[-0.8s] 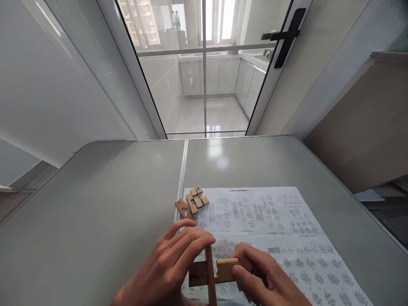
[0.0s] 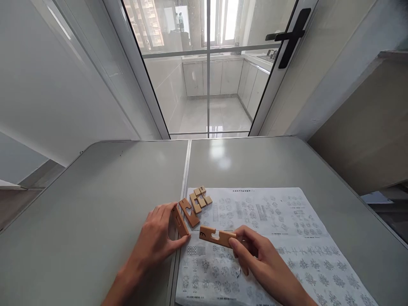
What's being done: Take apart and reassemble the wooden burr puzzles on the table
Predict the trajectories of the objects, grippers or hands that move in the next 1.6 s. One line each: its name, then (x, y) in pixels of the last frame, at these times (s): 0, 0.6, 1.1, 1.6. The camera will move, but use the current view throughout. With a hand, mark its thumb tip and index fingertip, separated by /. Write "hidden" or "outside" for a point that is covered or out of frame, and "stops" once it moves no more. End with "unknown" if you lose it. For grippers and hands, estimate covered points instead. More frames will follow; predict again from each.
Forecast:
tan notched wooden puzzle piece: (218, 237) (195, 234) (188, 237) (187, 212)
left hand: (184, 232)/(180, 206) (185, 233)/(179, 201) (176, 223)/(180, 227) (179, 199)/(183, 204)
right hand: (229, 236)/(234, 252) (205, 231)/(211, 248) (203, 237)/(201, 247) (235, 250)/(230, 264)

